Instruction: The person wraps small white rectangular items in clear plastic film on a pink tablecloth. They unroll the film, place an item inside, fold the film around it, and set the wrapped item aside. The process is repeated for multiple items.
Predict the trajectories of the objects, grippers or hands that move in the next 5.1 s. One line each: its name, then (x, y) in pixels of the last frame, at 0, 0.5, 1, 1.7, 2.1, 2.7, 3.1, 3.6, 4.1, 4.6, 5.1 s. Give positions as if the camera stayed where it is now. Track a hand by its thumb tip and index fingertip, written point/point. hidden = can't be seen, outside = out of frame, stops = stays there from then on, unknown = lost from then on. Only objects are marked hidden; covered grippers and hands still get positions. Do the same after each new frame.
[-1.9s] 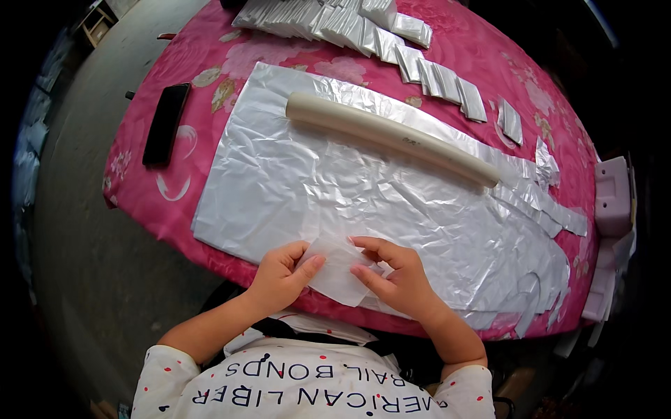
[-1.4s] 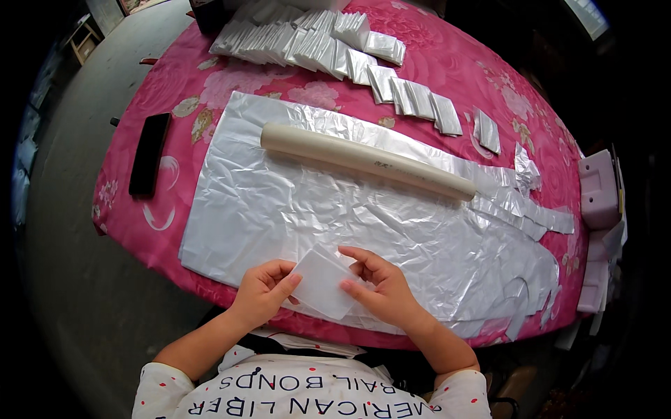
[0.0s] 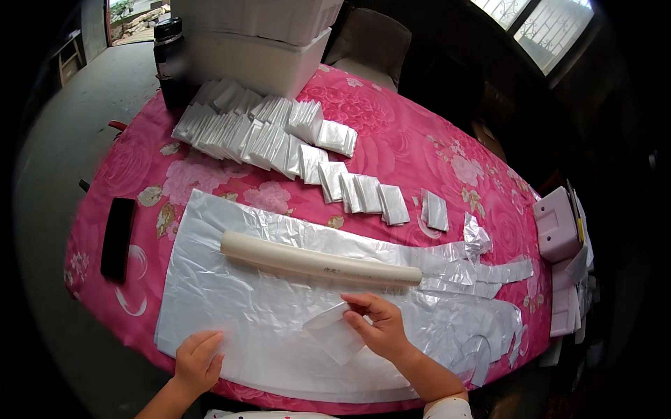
folded white plastic bag square: (335, 332) (338, 126) (347, 130) (380, 159) stops
small stack of folded plastic bags: (337, 137) (337, 137) (337, 137) (333, 137) (336, 133) (332, 120) (329, 131) stops
translucent plastic bag: (435, 211) (435, 211) (435, 211) (435, 211) (435, 211) (435, 211) (435, 211) (432, 207) (430, 216) (361, 379) (317, 382)
left hand: (224, 355)/(222, 340) (213, 357)/(207, 340) (213, 357)/(208, 341) (213, 357)/(209, 341) (215, 355)/(212, 340) (213, 356)/(210, 340) (209, 355)/(206, 339) (204, 347)/(203, 330) (207, 341)/(207, 324) (316, 369)/(316, 336) (298, 377)/(313, 349)
right hand: (344, 313)/(340, 294) (351, 123)/(356, 120) (358, 127)/(363, 122) (337, 145)/(357, 159) (343, 135)/(353, 137) (320, 147)/(329, 137) (420, 191)/(429, 181) (431, 218)/(433, 219) (431, 214)/(432, 215) (397, 360)/(385, 355) (317, 391)/(323, 371)

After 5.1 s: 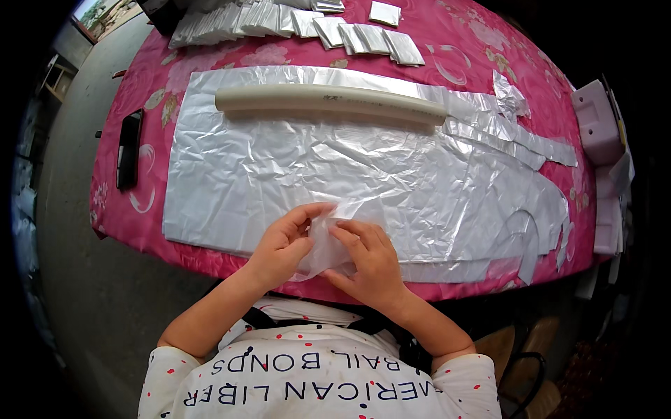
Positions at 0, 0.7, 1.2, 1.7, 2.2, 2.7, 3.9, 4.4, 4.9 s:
translucent plastic bag: (327, 243) (343, 239) (347, 220) (367, 220) (378, 220) (383, 209) (376, 197) (369, 192) (378, 180)
left hand: (311, 243)/(327, 206) (318, 256)/(321, 203) (251, 196)/(256, 161) (343, 232)/(348, 196) (337, 235)/(344, 198) (322, 209)/(325, 209) (386, 242)/(402, 217) (386, 240)/(394, 235) (362, 184)/(361, 143)
right hand: (336, 264)/(338, 233) (365, 246)/(366, 229) (435, 214)/(444, 202) (431, 199)/(438, 172) (465, 222)/(466, 205) (436, 209)/(445, 190) (412, 246)/(415, 239) (402, 211)/(403, 195) (400, 172)/(412, 157)

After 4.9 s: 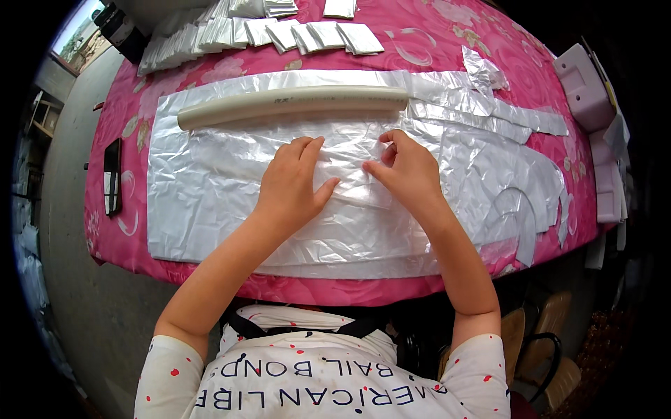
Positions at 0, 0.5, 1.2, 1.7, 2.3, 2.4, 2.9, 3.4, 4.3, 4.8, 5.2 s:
translucent plastic bag: (335, 176) (335, 195) (317, 193) (314, 182) (315, 168) (317, 169) (322, 171) (326, 178) (336, 182) (309, 175) (312, 166)
left hand: (330, 182)/(322, 141) (321, 216)/(334, 169) (323, 245)/(339, 224) (321, 247)/(339, 225) (335, 265)/(347, 231) (337, 255)/(353, 223) (388, 229)/(401, 213) (393, 253)/(406, 227) (307, 145)/(322, 146) (274, 176)/(273, 142) (327, 232)/(332, 186)
right hand: (369, 165)/(381, 147) (373, 224)/(362, 213) (366, 209)/(365, 193) (377, 160)/(372, 151) (405, 209)/(414, 182) (400, 238)/(414, 208) (391, 255)/(412, 220) (402, 253)/(416, 223) (404, 217)/(408, 195) (352, 199)/(349, 175) (369, 213)/(359, 184)

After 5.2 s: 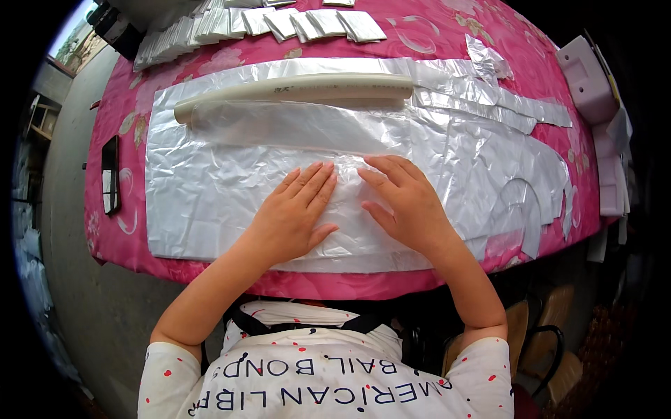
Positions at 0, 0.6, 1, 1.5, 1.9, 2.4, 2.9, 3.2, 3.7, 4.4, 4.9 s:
translucent plastic bag: (315, 157) (329, 158) (319, 159) (298, 168) (304, 162) (311, 164) (309, 143) (317, 145) (315, 168) (306, 177) (316, 185)
right hand: (374, 205)/(364, 175) (395, 250)/(379, 232) (365, 205)/(363, 198) (315, 159)/(312, 153) (325, 232)/(313, 187) (344, 217)/(344, 177) (350, 144)/(356, 110) (358, 150)/(370, 128) (362, 164)/(376, 149) (393, 183)/(389, 179) (448, 172)/(442, 149)

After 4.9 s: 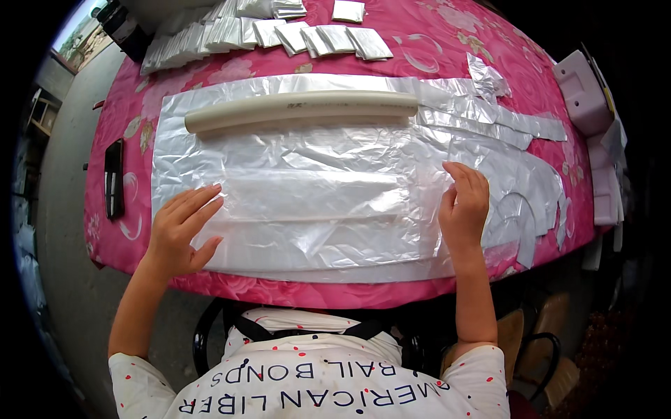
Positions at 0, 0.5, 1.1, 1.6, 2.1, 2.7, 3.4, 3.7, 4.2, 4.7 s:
translucent plastic bag: (325, 199) (304, 195) (290, 200) (307, 205) (314, 191) (360, 164) (354, 173) (319, 172) (302, 181) (302, 167)
cream plastic pipe: (301, 105) (301, 105) (301, 105) (301, 105) (301, 105) (301, 105) (301, 105) (301, 105) (298, 107) outside
left hand: (218, 235)/(222, 199) (302, 224)/(286, 169) (259, 247)/(256, 210) (233, 239)/(234, 217) (319, 236)/(284, 180) (282, 237)/(263, 180) (213, 195)/(210, 176) (239, 191)/(235, 150) (251, 197)/(242, 149) (209, 169)/(210, 122)
right hand: (449, 187)/(444, 166) (323, 214)/(325, 165) (331, 209)/(323, 184) (389, 185)/(391, 176) (331, 198)/(326, 183) (492, 135)/(486, 131) (548, 164)/(546, 165) (440, 81)/(441, 71) (297, 122)/(298, 101) outside

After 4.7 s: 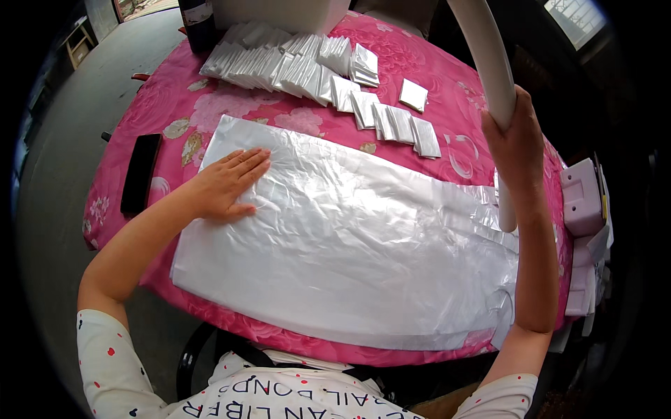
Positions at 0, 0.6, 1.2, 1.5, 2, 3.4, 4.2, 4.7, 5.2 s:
translucent plastic bag: (346, 241) (346, 241) (346, 241) (346, 241) (346, 241) (447, 299) (329, 250) (324, 241) (331, 240)
cream plastic pipe: (501, 94) (404, 264) (489, 273) (386, 273) (376, 270) (410, 298) (395, 285) (397, 287) (399, 290)
right hand: (486, 110)/(504, 90) (387, 252)/(416, 215) (486, 248)/(511, 228) (372, 256)/(403, 220) (372, 238)/(399, 214) (404, 343)/(415, 320) (371, 359)/(377, 356) (377, 361)/(383, 360) (436, 200)/(420, 197)

